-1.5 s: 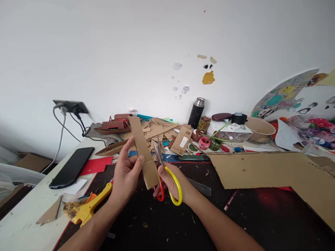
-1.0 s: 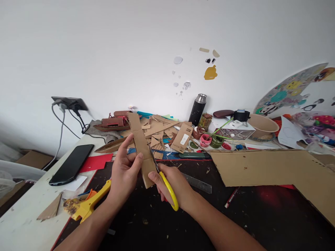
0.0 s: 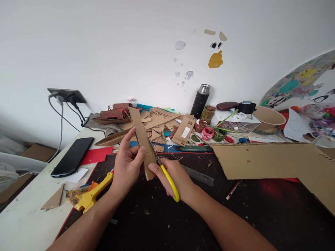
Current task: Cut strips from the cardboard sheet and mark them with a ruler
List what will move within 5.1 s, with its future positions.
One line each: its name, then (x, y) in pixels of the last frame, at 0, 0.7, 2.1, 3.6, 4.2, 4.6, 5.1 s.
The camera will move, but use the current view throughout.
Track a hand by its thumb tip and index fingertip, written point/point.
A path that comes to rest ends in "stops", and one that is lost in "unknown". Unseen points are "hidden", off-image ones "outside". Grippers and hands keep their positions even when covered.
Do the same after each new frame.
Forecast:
narrow cardboard strip: (143, 144) (152, 144) (164, 147) (165, 145) (167, 145) (167, 145) (164, 147)
scissors with yellow and red handles: (162, 167) (171, 154) (177, 153) (176, 154) (177, 152) (176, 152) (175, 153)
left hand: (147, 145)/(135, 128) (152, 145)/(145, 132) (167, 162)/(163, 159) (77, 142)/(69, 136) (86, 151)/(81, 145) (92, 148)/(78, 149) (54, 156)/(59, 155)
right hand: (147, 163)/(156, 174) (165, 145)/(164, 161) (165, 145)/(169, 157) (163, 147)/(170, 159) (165, 148)/(171, 160) (163, 149)/(170, 160) (161, 151)/(167, 160)

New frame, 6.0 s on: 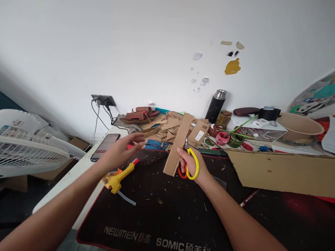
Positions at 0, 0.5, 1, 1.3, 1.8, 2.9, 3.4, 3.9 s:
narrow cardboard strip: (178, 144) (178, 145) (174, 144) (174, 143) (169, 143) (164, 141) stops
scissors with yellow and red handles: (187, 152) (187, 153) (185, 154) (184, 154) (182, 155) stops
left hand: (143, 142)/(144, 135) (177, 156)/(168, 162) (175, 155)/(171, 161) (175, 155)/(172, 158) (169, 146)/(164, 152) (166, 144)/(160, 150) (167, 144)/(161, 150) (168, 145)/(164, 150)
right hand: (176, 147)/(182, 157) (175, 147)/(181, 158) (173, 148)/(178, 157) (173, 148)/(178, 157) (170, 151)/(174, 156) stops

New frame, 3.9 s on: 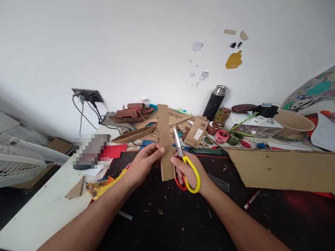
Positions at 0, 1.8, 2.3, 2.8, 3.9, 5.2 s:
narrow cardboard strip: (165, 142) (168, 145) (168, 144) (168, 145) (168, 151) (173, 159)
scissors with yellow and red handles: (182, 158) (182, 156) (182, 156) (183, 157) (183, 156) (187, 154)
right hand: (170, 157)/(173, 161) (171, 156)/(175, 161) (171, 157)/(174, 161) (171, 154)/(174, 159) (172, 153)/(174, 159) (177, 149)/(178, 154)

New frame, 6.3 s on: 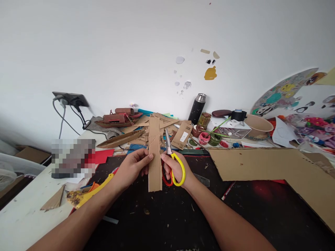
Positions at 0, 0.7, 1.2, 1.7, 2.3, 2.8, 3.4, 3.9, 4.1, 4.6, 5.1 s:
narrow cardboard strip: (154, 153) (149, 147) (138, 140) (133, 141) (166, 183) (166, 183) (166, 183) (166, 183) (163, 181) (161, 181) (161, 181)
scissors with yellow and red handles: (170, 155) (167, 157) (164, 160) (166, 158) (182, 146) (183, 144) (181, 144) (171, 152) (168, 155) (164, 163) (163, 164)
clear plastic ruler: (202, 180) (202, 180) (202, 180) (202, 180) (202, 180) (178, 169) (172, 175) (161, 187) (161, 187) (162, 188) (163, 190)
left hand: (158, 154)/(150, 161) (151, 149)/(147, 155) (147, 145)/(145, 149) (128, 134)/(122, 143) (160, 191)/(162, 201) (167, 168)/(170, 162) (159, 173)/(159, 171) (147, 188)/(150, 177) (155, 204)/(162, 190) (148, 200)/(159, 185) (149, 195)/(159, 183)
right hand: (160, 153)/(162, 158) (156, 156)/(159, 162) (154, 159)/(158, 165) (154, 160)/(160, 163) (171, 145)/(175, 149) (174, 143)/(175, 145) (174, 145)/(174, 147) (167, 155)/(170, 156) (164, 157)/(169, 157) (163, 166)/(165, 162) (161, 168)/(162, 164)

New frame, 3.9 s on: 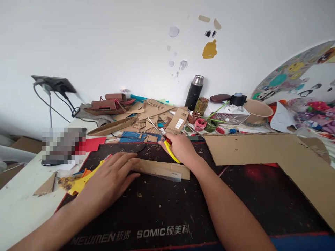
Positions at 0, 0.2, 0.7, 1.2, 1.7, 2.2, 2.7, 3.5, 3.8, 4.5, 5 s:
scissors with yellow and red handles: (164, 139) (162, 142) (158, 150) (157, 151) (153, 154) (152, 154) (151, 154) (151, 154) (152, 155) stops
clear plastic ruler: (154, 173) (154, 172) (154, 171) (154, 172) (150, 173) (149, 176) (149, 174) (147, 172) (146, 170) (144, 167) (143, 167)
left hand: (139, 174)/(142, 163) (147, 188)/(155, 175) (141, 184)/(152, 170) (142, 180)/(152, 169) (142, 177)/(144, 178) (139, 178)/(146, 172) (138, 177)/(146, 173) (136, 173)/(144, 166) (134, 173)/(143, 165) stops
right hand: (160, 142)/(164, 143) (158, 144)/(163, 144) (157, 153)/(159, 149) (154, 155)/(156, 151) (150, 160)/(155, 156) (154, 159)/(155, 156) (152, 157)/(155, 156) (154, 158)/(155, 155) (153, 157)/(155, 156) (157, 158)/(155, 155) (154, 159)/(155, 155)

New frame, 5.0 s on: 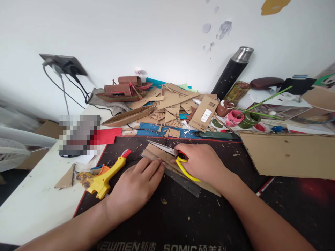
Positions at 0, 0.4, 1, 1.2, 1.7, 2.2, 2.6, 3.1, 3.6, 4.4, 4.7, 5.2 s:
scissors with yellow and red handles: (176, 153) (175, 153) (176, 153) (176, 153) (182, 147) (185, 143) (186, 145) (184, 149) (184, 149) (184, 149) (183, 148) (187, 140)
right hand: (177, 158)/(176, 153) (177, 158)/(176, 153) (174, 159)/(177, 154) (174, 159)/(177, 154) (178, 152)/(183, 149) (180, 150)/(187, 144) (181, 154)/(187, 146) (184, 159)/(185, 149) (185, 158)/(185, 149) (187, 158)/(185, 150) (185, 156)/(185, 149) (185, 147)/(189, 138)

